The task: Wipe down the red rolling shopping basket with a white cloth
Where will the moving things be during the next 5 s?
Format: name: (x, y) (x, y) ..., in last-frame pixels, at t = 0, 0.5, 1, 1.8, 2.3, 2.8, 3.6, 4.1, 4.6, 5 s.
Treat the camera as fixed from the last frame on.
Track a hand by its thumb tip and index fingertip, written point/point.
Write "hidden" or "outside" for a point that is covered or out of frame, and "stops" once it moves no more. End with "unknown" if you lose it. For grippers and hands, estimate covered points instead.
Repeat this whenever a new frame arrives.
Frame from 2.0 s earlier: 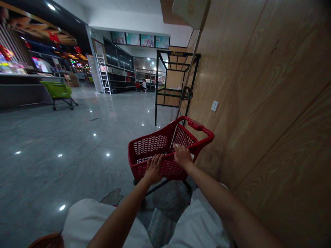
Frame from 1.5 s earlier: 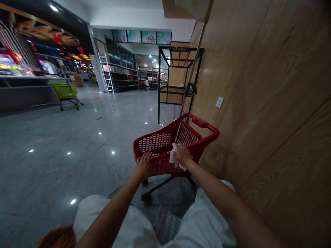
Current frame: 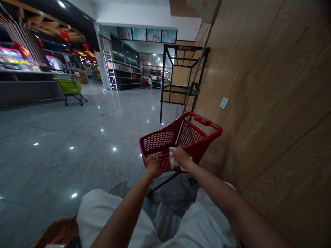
red rolling shopping basket: (175, 145) (174, 147) (176, 146) (176, 146) (173, 148) (171, 148) (169, 150) (165, 141) (157, 136) (154, 139)
white cloth: (175, 161) (194, 152) (164, 163) (170, 161) (208, 148) (207, 148) (224, 153) (198, 149) (169, 145) (174, 142)
left hand: (163, 168)/(160, 156) (157, 166)/(156, 156) (159, 167)/(158, 155) (159, 166)/(158, 156) (148, 160)/(151, 154) (172, 158)/(171, 145) (193, 162)/(189, 146) (183, 141)/(183, 139) (166, 145)/(163, 138) (162, 152)/(161, 142)
right hand: (175, 154)/(169, 149) (194, 148)/(189, 143) (161, 158)/(157, 153) (169, 156)/(166, 151) (210, 143)/(204, 138) (203, 143)/(198, 140) (225, 148)/(215, 139) (198, 150)/(187, 142) (165, 140)/(158, 136) (171, 135)/(166, 131)

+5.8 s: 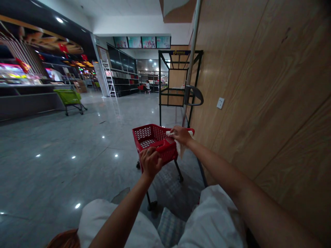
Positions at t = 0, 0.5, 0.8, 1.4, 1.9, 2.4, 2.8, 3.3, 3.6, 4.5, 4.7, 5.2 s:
red rolling shopping basket: (158, 143) (163, 144) (161, 146) (164, 147) (163, 146) (162, 146) (161, 145) (163, 145) (163, 144) (168, 143) (170, 145) (172, 146)
white cloth: (178, 141) (186, 144) (182, 149) (183, 150) (185, 150) (187, 150) (189, 147) (197, 148) (189, 152) (176, 151) (170, 159) (166, 158)
left hand: (158, 157)/(160, 158) (154, 153)/(156, 145) (177, 142)/(175, 138) (176, 141)/(176, 137) (173, 139)/(173, 135) (170, 138)/(171, 135) (169, 139)/(171, 136) (171, 140)/(172, 136) (161, 138)/(164, 135) (168, 148)/(164, 150) (165, 149)/(163, 151) (155, 145)/(153, 149)
right hand: (170, 135)/(169, 132) (178, 134)/(177, 132) (178, 140)/(174, 136) (179, 143)/(175, 137) (180, 139)/(176, 136) (181, 138)/(178, 135) (188, 140)/(183, 136) (190, 137)/(185, 139) (182, 140)/(178, 141) (176, 143)/(171, 137) (170, 145)/(166, 145) (165, 148)/(161, 145)

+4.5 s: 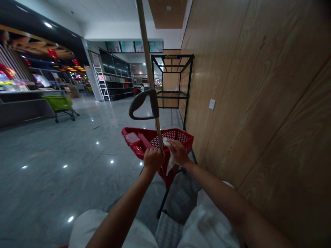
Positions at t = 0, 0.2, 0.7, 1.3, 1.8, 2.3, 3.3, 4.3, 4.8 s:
red rolling shopping basket: (163, 147) (165, 148) (166, 150) (165, 153) (165, 154) (164, 153) (162, 149) (166, 139) (165, 137)
white cloth: (171, 154) (166, 162) (161, 162) (166, 162) (171, 163) (165, 165) (170, 161) (161, 148) (177, 150)
left hand: (162, 151)/(159, 153) (160, 153)/(158, 155) (150, 150)/(148, 154) (158, 152)/(156, 154) (154, 153)/(154, 156) (152, 153)/(153, 156) (148, 146)/(148, 150) (156, 137)/(154, 141) (159, 138)/(158, 141)
right hand: (170, 146)/(165, 141) (165, 149)/(161, 149) (160, 151)/(156, 149) (164, 148)/(163, 149) (170, 151)/(169, 154) (163, 162)/(163, 154) (167, 154)/(166, 152) (160, 141)/(158, 140) (176, 145)/(176, 143)

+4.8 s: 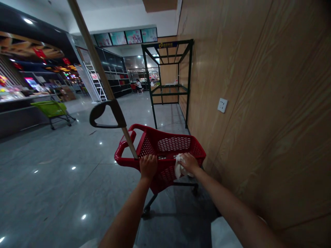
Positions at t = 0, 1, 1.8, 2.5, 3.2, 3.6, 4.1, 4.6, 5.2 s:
white cloth: (180, 167) (160, 175) (164, 175) (158, 176) (160, 177) (187, 175) (166, 179) (160, 178) (183, 179)
left hand: (156, 157)/(155, 160) (152, 163)/(152, 165) (150, 163)/(151, 166) (150, 164)/(150, 166) (151, 164)/(150, 167) (151, 163)/(151, 167) (150, 164)/(150, 168) (154, 164)/(154, 167) (154, 165)/(154, 168)
right hand: (178, 160)/(179, 157) (158, 166)/(156, 164) (166, 168)/(161, 165) (156, 169)/(151, 164) (155, 169)/(150, 164) (188, 169)/(181, 164) (170, 172)/(164, 166) (160, 171)/(156, 164) (183, 172)/(177, 166)

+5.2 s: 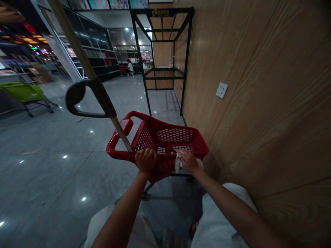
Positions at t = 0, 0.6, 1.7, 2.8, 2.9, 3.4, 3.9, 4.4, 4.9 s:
red rolling shopping basket: (161, 145) (160, 145) (161, 145) (161, 147) (161, 147) (160, 146) (156, 151) (155, 156) (154, 156)
white cloth: (181, 163) (190, 162) (169, 162) (186, 164) (194, 164) (189, 174) (181, 177) (176, 188) (172, 196)
left hand: (153, 151)/(153, 154) (152, 152)/(152, 154) (153, 151)/(153, 153) (172, 157)/(170, 154) (171, 157)/(170, 154) (167, 156)/(162, 149) (161, 178)/(160, 172) (163, 188)/(163, 178) (164, 192)/(168, 185)
right hand: (181, 156)/(175, 151) (193, 157)/(186, 152) (157, 156)/(152, 151) (186, 158)/(177, 153) (198, 159)/(188, 153) (190, 167)/(183, 160) (181, 170)/(172, 167) (179, 178)/(169, 174) (173, 188)/(164, 184)

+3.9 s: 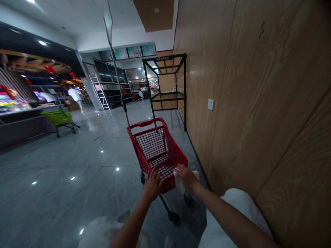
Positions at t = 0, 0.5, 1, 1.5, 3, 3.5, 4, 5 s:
white cloth: (182, 181) (177, 191) (173, 197) (172, 196) (172, 201) (173, 192) (167, 199) (181, 185)
left hand: (162, 180)/(162, 175) (165, 190)/(165, 181) (165, 194)/(168, 187) (161, 191)/(164, 188) (162, 195)/(166, 189) (168, 188)/(168, 180) (167, 190)/(167, 180) (171, 193)/(168, 184)
right hand: (181, 174)/(173, 171) (179, 181)/(169, 177) (173, 189)/(165, 185) (171, 188)/(164, 183) (169, 194)/(161, 188) (169, 183)/(167, 167) (164, 191)/(163, 196) (177, 184)/(175, 174)

